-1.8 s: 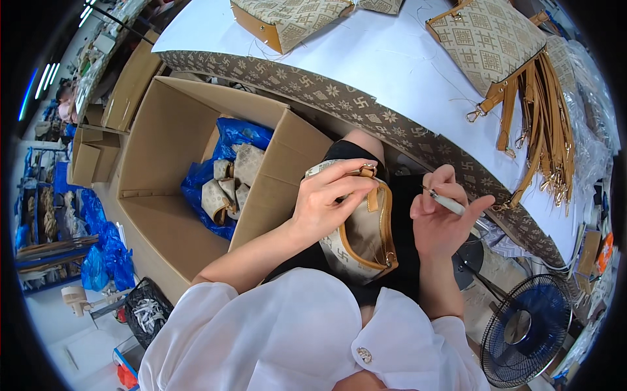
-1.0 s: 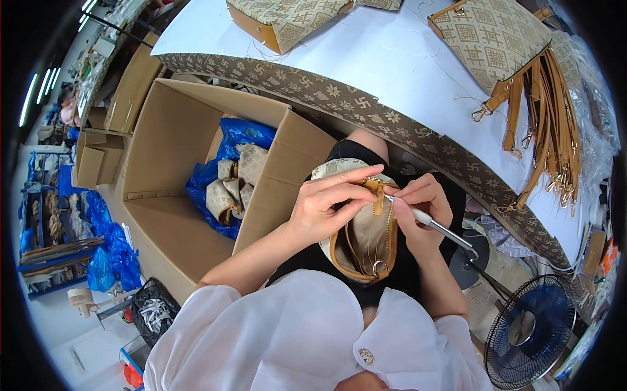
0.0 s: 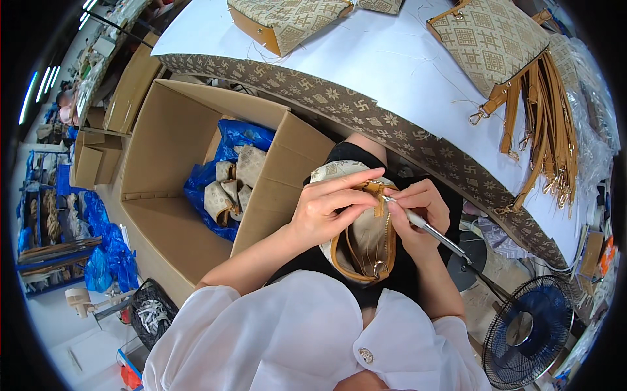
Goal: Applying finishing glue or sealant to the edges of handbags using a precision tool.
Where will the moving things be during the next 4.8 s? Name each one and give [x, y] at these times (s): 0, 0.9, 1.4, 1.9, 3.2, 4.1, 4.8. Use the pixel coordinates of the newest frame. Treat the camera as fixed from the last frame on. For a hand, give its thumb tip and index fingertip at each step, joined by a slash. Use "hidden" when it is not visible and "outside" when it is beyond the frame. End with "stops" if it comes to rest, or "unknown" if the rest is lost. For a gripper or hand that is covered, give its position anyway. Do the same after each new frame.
beige patterned handbag with tan trim: [361, 227] [350, 182] [349, 182] [352, 183] [358, 195] [352, 193] [352, 192]
silver pen-shaped precision tool: hidden [427, 213] [416, 220] [416, 222] [415, 250] [407, 259] [405, 261]
left hand: [367, 204]/[371, 201] [354, 240]/[347, 234] [338, 236]/[334, 242] [336, 245]/[330, 249] [329, 259]/[328, 257] [338, 252]/[340, 247] [335, 250]/[339, 247]

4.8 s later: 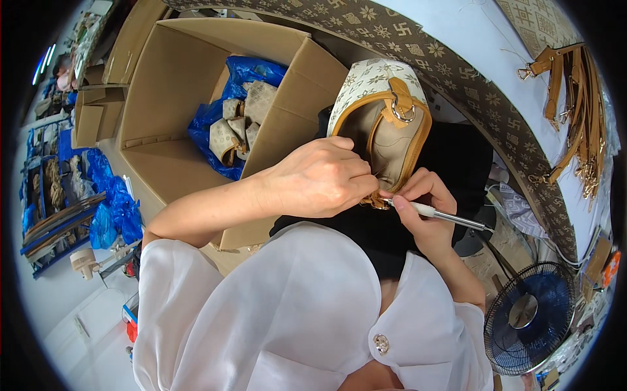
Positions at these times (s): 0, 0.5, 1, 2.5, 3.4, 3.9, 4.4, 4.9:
silver pen-shaped precision tool: [436, 213] [437, 211] [444, 192] [441, 186] [440, 190] [437, 206] [430, 213] [428, 214]
left hand: [357, 191]/[363, 187] [357, 188]/[363, 186] [359, 199]/[364, 187] [343, 188]/[356, 177] [343, 178]/[362, 174] [354, 187]/[361, 181] stops
right hand: [394, 199]/[405, 201] [396, 197]/[407, 198] [416, 179]/[423, 186] [416, 173]/[422, 181] [418, 176]/[425, 185] [398, 192]/[410, 194] [386, 200]/[398, 199] [383, 200]/[396, 199]

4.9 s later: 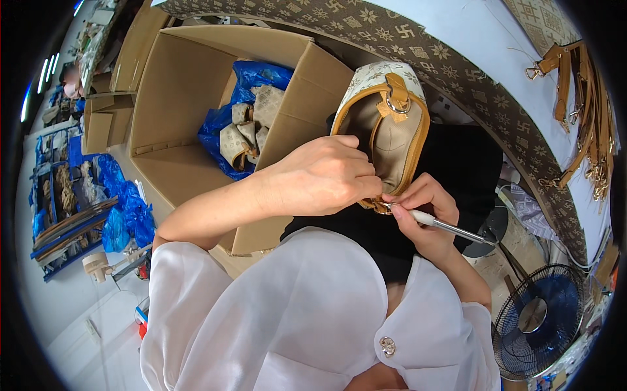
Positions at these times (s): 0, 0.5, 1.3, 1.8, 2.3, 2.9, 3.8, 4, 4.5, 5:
beige patterned handbag with tan trim: [382, 127] [382, 127] [380, 122] [444, 194] [431, 196] [436, 199] [434, 198] [435, 197] [441, 189] [433, 197]
silver pen-shaped precision tool: [436, 222] [437, 223] [505, 189] [530, 226] [495, 221] [495, 221] [488, 232] [488, 233] [516, 222] [545, 248]
left hand: [365, 194]/[367, 190] [365, 195]/[367, 190] [384, 189]/[418, 164] [441, 193]/[460, 151] [412, 175]/[413, 169] [423, 177]/[418, 168] [448, 168]/[440, 166] [448, 168]/[439, 166] [411, 128]/[405, 123] [469, 167]/[460, 177]
right hand: [391, 208]/[404, 207] [392, 207]/[405, 207] [500, 172]/[496, 183] [515, 198]/[512, 204] [461, 188]/[471, 198] [461, 188]/[469, 198] [449, 193]/[458, 201] [450, 193]/[459, 200] [489, 183]/[495, 195] [542, 227]/[541, 234]

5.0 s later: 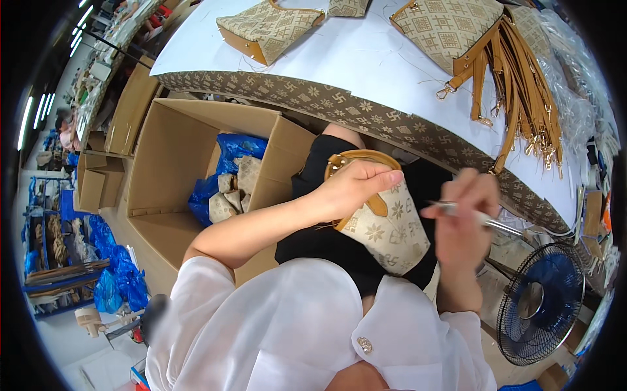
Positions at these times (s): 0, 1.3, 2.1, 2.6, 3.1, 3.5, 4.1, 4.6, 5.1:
beige patterned handbag with tan trim: [380, 215] [396, 206] [391, 205] [390, 205] [390, 204] [394, 205] [327, 136] hidden hidden
silver pen-shaped precision tool: [475, 216] [458, 190] [442, 210] [438, 214] [434, 219] [437, 221] [512, 187] [516, 213] [526, 254]
beige patterned handbag with tan trim: [266, 31] [266, 31] [266, 31] [266, 31] [266, 31] [266, 31] [266, 31] [285, 29] [256, 81]
left hand: [401, 184]/[399, 195] [379, 201]/[387, 189] [369, 203]/[368, 194] [383, 184]/[381, 181] [384, 181]/[382, 181] [389, 183]/[387, 184] [293, 160]/[294, 146] [279, 27]/[276, 11] [254, 76]/[251, 60]
right hand: [463, 200]/[468, 207] [438, 176]/[441, 182] [403, 196]/[413, 200] [402, 197]/[409, 199] [398, 200]/[407, 201] [401, 200]/[410, 202] [517, 182]/[517, 190] [510, 182]/[507, 188] [534, 228]/[521, 193]

